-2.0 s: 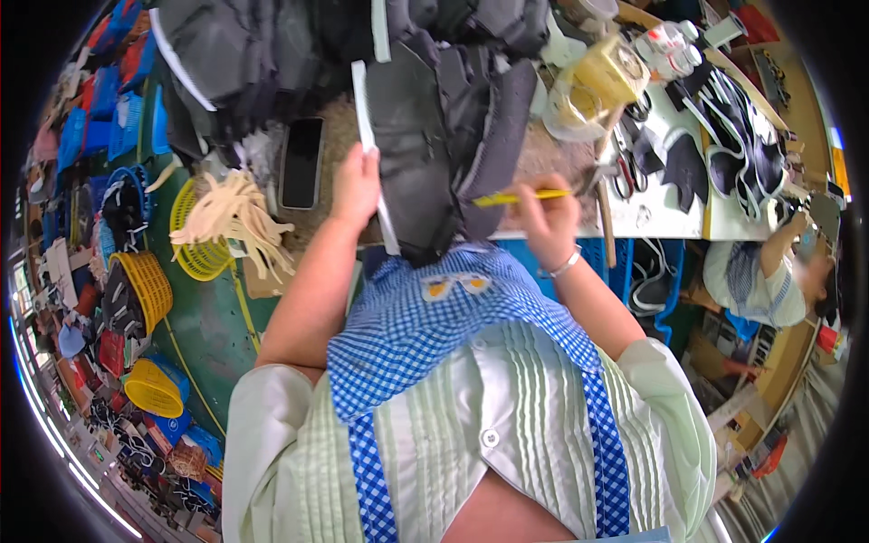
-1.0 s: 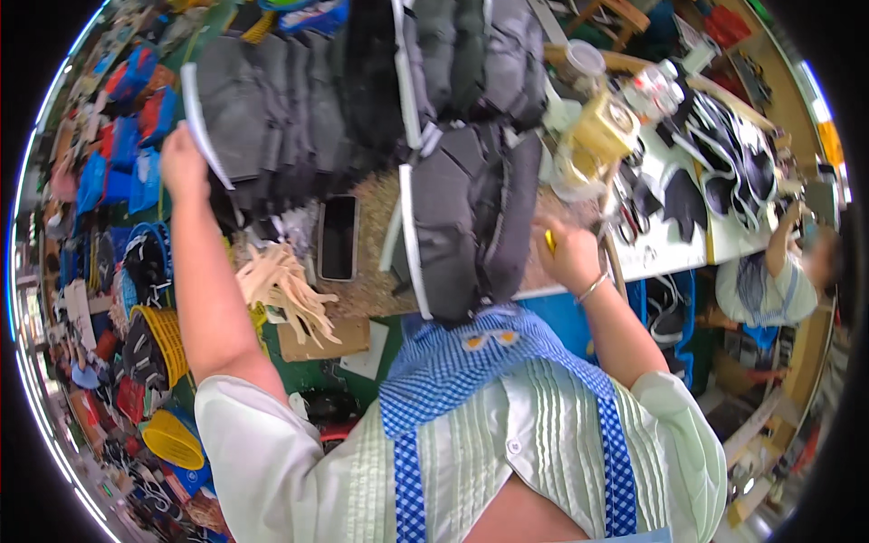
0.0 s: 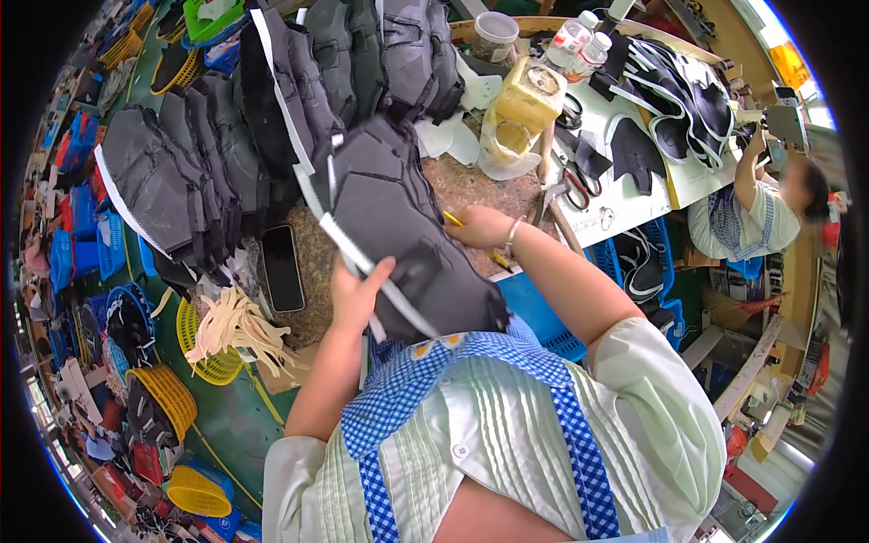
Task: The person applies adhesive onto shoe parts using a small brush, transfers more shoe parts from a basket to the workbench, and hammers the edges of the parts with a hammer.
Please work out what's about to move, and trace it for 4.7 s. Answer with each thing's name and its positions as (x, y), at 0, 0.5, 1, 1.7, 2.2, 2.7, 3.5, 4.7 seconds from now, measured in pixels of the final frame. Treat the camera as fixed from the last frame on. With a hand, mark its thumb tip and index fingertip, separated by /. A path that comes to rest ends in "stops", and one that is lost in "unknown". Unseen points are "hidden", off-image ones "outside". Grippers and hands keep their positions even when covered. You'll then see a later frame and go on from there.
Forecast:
yellow glue brush: (468, 231) (536, 143) (523, 155) (480, 166) (451, 249) (414, 237) (469, 273) (500, 191)
black shoe upper with white strip: (405, 258) (404, 259) (324, 226) (147, 190) stops
black shoe upper with white strip: hidden hidden (386, 211) (391, 220) (396, 222) (393, 218) (390, 222) (409, 233)
left hand: (391, 263)/(368, 239) (407, 275)/(393, 262) (346, 264)/(329, 238) (374, 235)/(369, 231) (380, 235)/(374, 234) (369, 232)/(377, 235) (365, 229)/(373, 230) (386, 252)/(390, 243)
right hand: (442, 229)/(465, 235) (515, 148)/(522, 144) (493, 153)/(509, 151) (474, 164)/(476, 165) (441, 243)/(451, 239) (404, 243)/(411, 227) (463, 278)/(466, 263) (469, 194)/(474, 189)

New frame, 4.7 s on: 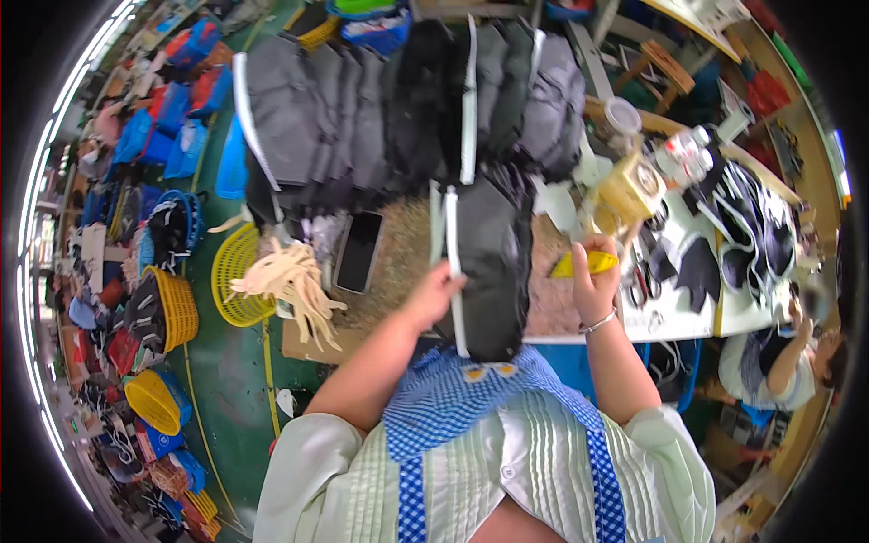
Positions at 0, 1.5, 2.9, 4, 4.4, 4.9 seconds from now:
yellow glue brush: (584, 263) (630, 228) (515, 288) (485, 234) (482, 285) (518, 272)
black shoe upper with white strip: (486, 269) (387, 98) (395, 148) stops
left hand: (462, 276)/(467, 270) (374, 107)/(360, 98) (457, 265)/(448, 255) (454, 259)/(453, 255) (452, 263)/(457, 264) (435, 293)/(443, 284)
right hand: (558, 255)/(563, 253) (623, 224)/(630, 229) (501, 298)/(512, 285) (476, 249)/(487, 234) (473, 297)/(483, 282) (523, 275)/(513, 256)

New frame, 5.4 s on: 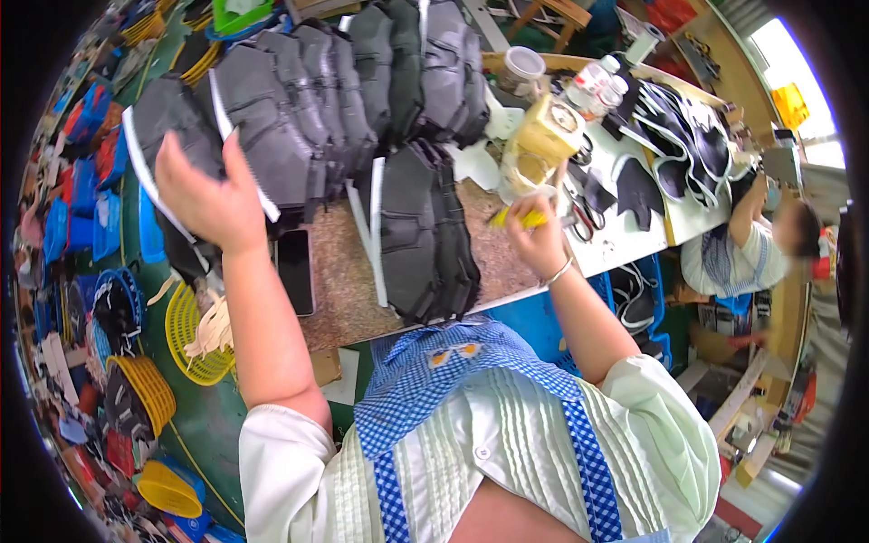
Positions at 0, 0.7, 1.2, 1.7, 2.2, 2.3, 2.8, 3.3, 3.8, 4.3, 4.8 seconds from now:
yellow glue brush: (519, 217) (484, 203) (457, 262) (467, 274) (435, 252) (428, 191) (481, 242) (480, 250) (518, 233) (457, 257) (517, 235)
black shoe upper with white strip: (409, 231) (412, 238) (413, 239) (411, 238) (411, 238) (412, 238) (415, 240) (372, 237) (402, 250) (346, 254) (199, 151)
left hand: (237, 134)/(179, 135) (399, 236)/(389, 236) (402, 241)/(390, 242) (401, 239)/(392, 237) (394, 235)/(399, 235) (390, 232)/(400, 235) (404, 241)/(408, 239) (344, 262)/(350, 236) (382, 260)/(397, 242) (336, 279)/(338, 233) (174, 177)/(146, 171)
right hand: (514, 213)/(525, 212) (484, 206)/(489, 199) (450, 255)/(464, 247) (459, 286)/(468, 273) (428, 261)/(433, 243) (418, 213)/(426, 198) (455, 258)/(456, 246) (481, 253)/(472, 238) (500, 230)/(498, 215) (470, 257)/(443, 242) (500, 229)/(508, 220)

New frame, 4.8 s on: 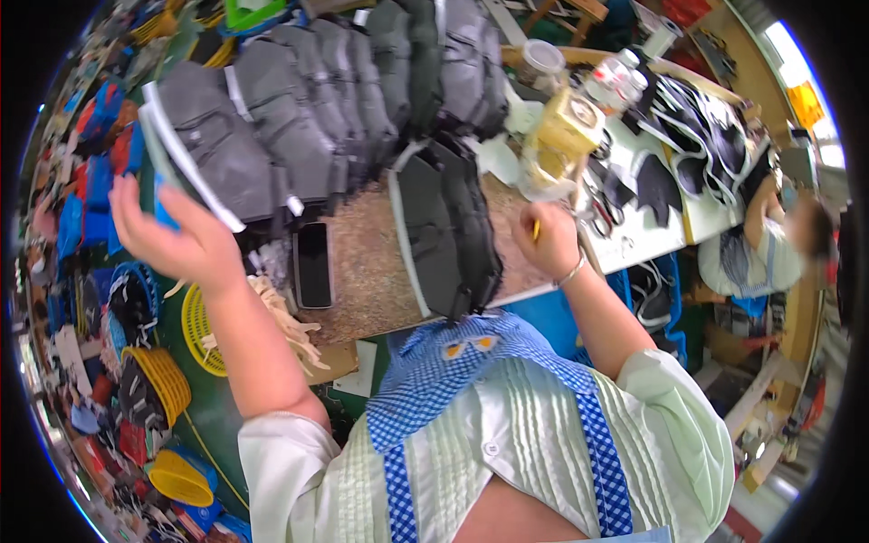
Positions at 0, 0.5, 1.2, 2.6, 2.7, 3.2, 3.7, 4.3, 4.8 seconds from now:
yellow glue brush: (536, 229) (556, 159) (579, 185) (486, 183) (505, 228) (529, 243) (537, 189) (506, 196) (494, 207)
black shoe upper with white strip: (430, 233) (429, 238) (430, 236) (446, 226) (450, 226) (446, 226) (447, 226) (454, 225) (458, 223)
left hand: (189, 176)/(160, 171) (419, 241)/(399, 239) (438, 246)/(421, 244) (454, 233)/(435, 229) (456, 234)/(434, 232) (455, 230)/(431, 228) (455, 231)/(434, 227) (426, 223)/(428, 228) (433, 221)/(435, 221)
right hand: (520, 223)/(527, 215) (548, 152)/(564, 158) (594, 166)/(589, 176) (479, 181)/(490, 183) (497, 223)/(506, 224) (520, 243)/(528, 243) (531, 189)/(542, 182) (508, 194)/(508, 194) (485, 219)/(491, 213)

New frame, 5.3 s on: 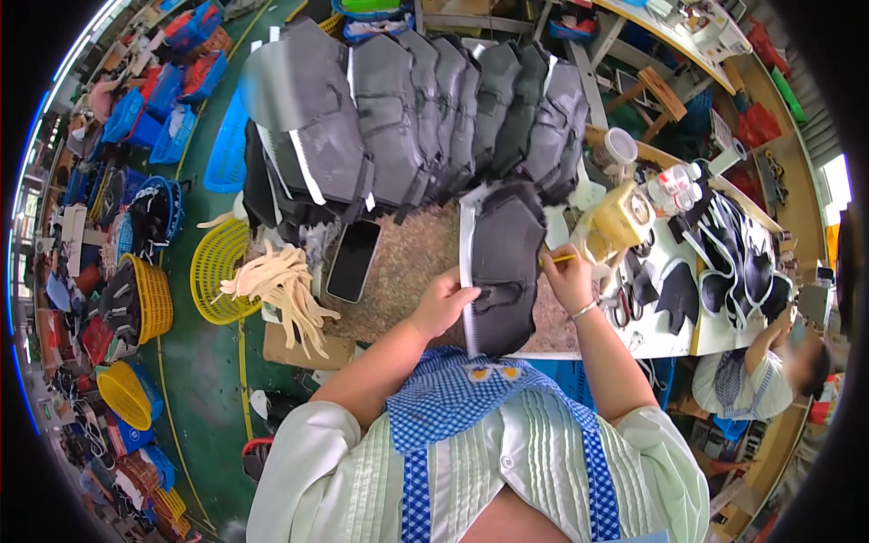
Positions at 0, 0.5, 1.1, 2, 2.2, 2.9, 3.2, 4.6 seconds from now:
yellow glue brush: (562, 258) (567, 268) (619, 243) (554, 276) (546, 318) (514, 294) (546, 297) (539, 291)
black shoe upper with white strip: (501, 274) (294, 118) (267, 129) (267, 129) (267, 129) (267, 129) (267, 129) hidden
black shoe upper with white strip: hidden (500, 269) (500, 269) (495, 272) (497, 271) (496, 269) (496, 273) (240, 148)
left hand: (475, 290)/(483, 272) (260, 103)/(261, 101) (227, 158)/(194, 152) (481, 279)/(469, 263) (484, 277)/(472, 267) (473, 266)/(483, 271) (475, 265)/(485, 269) (224, 158)/(204, 122)
right hand: (549, 255)/(554, 258) (576, 259)/(576, 266) (619, 238)/(622, 250) (554, 273)/(556, 280) (542, 307)/(548, 311) (512, 295)/(516, 288) (537, 308)/(544, 305) (531, 292)/(533, 281)

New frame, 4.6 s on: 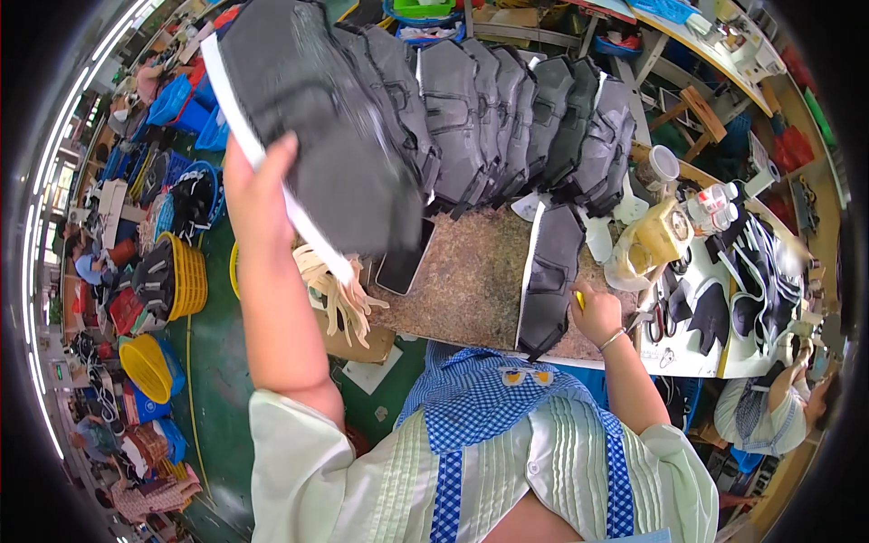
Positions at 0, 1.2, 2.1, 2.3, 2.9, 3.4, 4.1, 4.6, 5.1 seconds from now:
yellow glue brush: (580, 299) (589, 248) (609, 291) (637, 299) (592, 306) (578, 317) (567, 262) (545, 294) (655, 270)
black shoe upper with white strip: (315, 129) (335, 125) stops
black shoe upper with white strip: (549, 278) (541, 279) (541, 279) (541, 279) (542, 282) (541, 279) (543, 280) (540, 280) (524, 218)
left hand: (298, 136)/(277, 102) (529, 278)/(515, 262) (529, 278)/(517, 268) (529, 276)/(517, 270) (531, 277)/(519, 267) (530, 275)/(520, 266) (529, 274)/(520, 269) (524, 274)/(523, 276) (479, 229)/(477, 222)
right hand: (573, 299)/(575, 288) (587, 247)/(594, 244) (608, 311)/(609, 292) (624, 298)/(633, 294) (585, 300)/(591, 304) (573, 320)/(582, 315) (556, 275)/(569, 266) (550, 292)/(555, 284) (673, 267)/(662, 269)

